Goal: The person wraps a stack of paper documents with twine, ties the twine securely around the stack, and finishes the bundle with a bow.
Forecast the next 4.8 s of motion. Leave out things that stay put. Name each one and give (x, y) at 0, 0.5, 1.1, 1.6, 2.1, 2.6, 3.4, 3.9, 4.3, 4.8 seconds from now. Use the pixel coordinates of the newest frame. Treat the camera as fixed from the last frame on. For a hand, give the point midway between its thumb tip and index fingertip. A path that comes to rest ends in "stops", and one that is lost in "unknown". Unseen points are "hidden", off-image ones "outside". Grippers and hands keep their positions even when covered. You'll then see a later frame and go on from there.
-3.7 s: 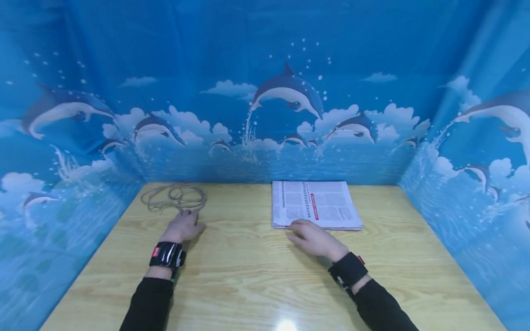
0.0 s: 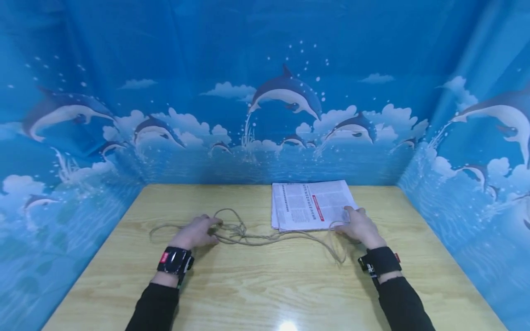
beige twine: (261, 238) (262, 238) (262, 236) (270, 229) (274, 239) (274, 239) (272, 245) stops
left hand: (219, 232) (215, 239) (213, 241) (193, 240) (189, 237) (198, 235) (156, 242) (148, 242) (147, 240) (192, 231)
right hand: (338, 219) (350, 230) (351, 226) (400, 198) unknown

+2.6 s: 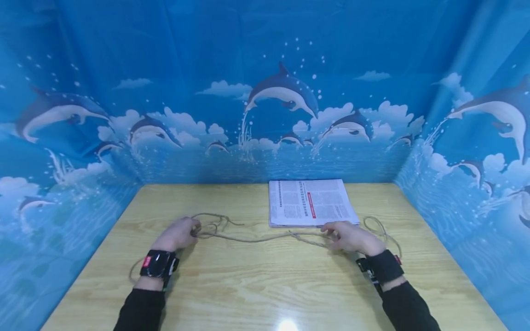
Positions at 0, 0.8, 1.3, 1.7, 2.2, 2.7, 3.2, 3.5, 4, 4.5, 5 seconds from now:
stack of folded newspapers: (311, 202) (311, 202) (311, 202) (311, 202) (311, 202) (311, 202) (311, 202) (311, 202) (311, 203) (294, 204) (278, 206)
left hand: (196, 235) (153, 242) (146, 242) (144, 241) (189, 231) (202, 241) (205, 239) (215, 237) (224, 232) (234, 223) (237, 216)
right hand: (328, 240) (357, 248) (374, 248) (381, 246) (331, 240) (336, 242) (343, 243) (341, 225) (346, 214) (328, 217) (311, 220)

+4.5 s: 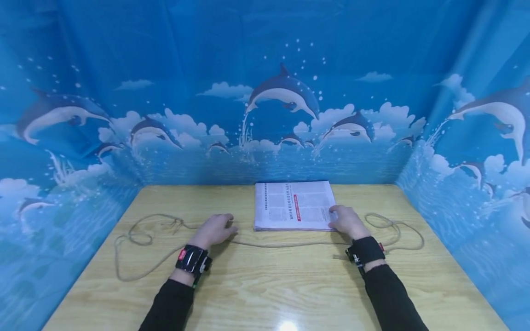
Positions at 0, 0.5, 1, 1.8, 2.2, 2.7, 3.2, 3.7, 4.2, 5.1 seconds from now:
stack of folded newspapers: (295, 206) (279, 208) (274, 209) (274, 208) (272, 208) (272, 209) (271, 209) (270, 209) (266, 203) (270, 209)
left hand: (235, 224) (237, 218) (236, 222) (243, 211) (242, 209) (241, 213) (240, 213) (237, 212) (231, 206) (227, 205)
right hand: (329, 218) (312, 222) (309, 224) (308, 224) (306, 226) (306, 227) (305, 226) (305, 225) (301, 217) (311, 196)

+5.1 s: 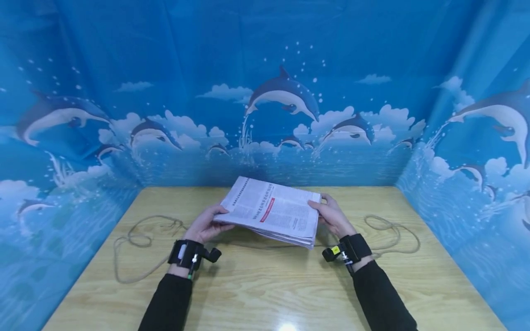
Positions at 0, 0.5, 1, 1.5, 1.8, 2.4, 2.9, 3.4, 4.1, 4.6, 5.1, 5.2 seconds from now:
beige twine: (270, 247) (270, 247) (270, 247) (270, 247) (270, 247) (270, 247) (156, 265) (155, 271) (158, 265) (161, 265) stops
stack of folded newspapers: (270, 211) (275, 219) (270, 223) (272, 227) (272, 232) stops
left hand: (227, 207) (232, 205) (242, 211) (250, 214) (250, 215) (240, 226) (234, 248) (240, 234) (239, 230) (239, 226) stops
right hand: (311, 198) (312, 211) (306, 219) (298, 227) (299, 235) (309, 241) (310, 242) (307, 240) (307, 232) (308, 229) stops

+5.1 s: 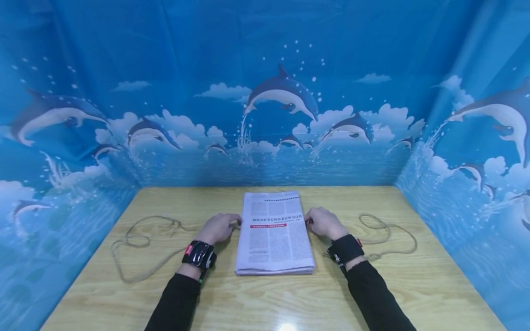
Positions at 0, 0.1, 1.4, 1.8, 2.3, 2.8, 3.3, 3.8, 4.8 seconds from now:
beige twine: (157, 266) (158, 266) (236, 228) (236, 226) (241, 224) (261, 198) (261, 202) (259, 206) (251, 214)
left hand: (238, 225) (238, 225) (219, 224) (224, 197) (249, 187) (260, 197) (264, 195) (257, 198) (224, 221)
right hand: (305, 226) (306, 225) (324, 214) (315, 190) (283, 190) (263, 203) (259, 205) (265, 197) (269, 197)

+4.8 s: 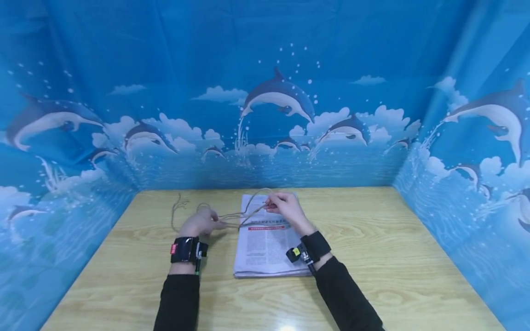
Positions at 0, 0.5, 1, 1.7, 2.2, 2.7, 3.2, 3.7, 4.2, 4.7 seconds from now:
beige twine: (248, 216) (247, 218) (255, 209) (262, 208) (267, 219) (270, 219) (271, 222) (271, 218) stops
left hand: (221, 224) (215, 213) (252, 203) (223, 207) (199, 211) (168, 200) (167, 206) (221, 216) (238, 223) (244, 224)
right hand: (266, 199) (265, 198) (264, 199) (301, 183) (346, 178) (368, 180) (373, 184) (305, 218) (299, 220) (310, 211)

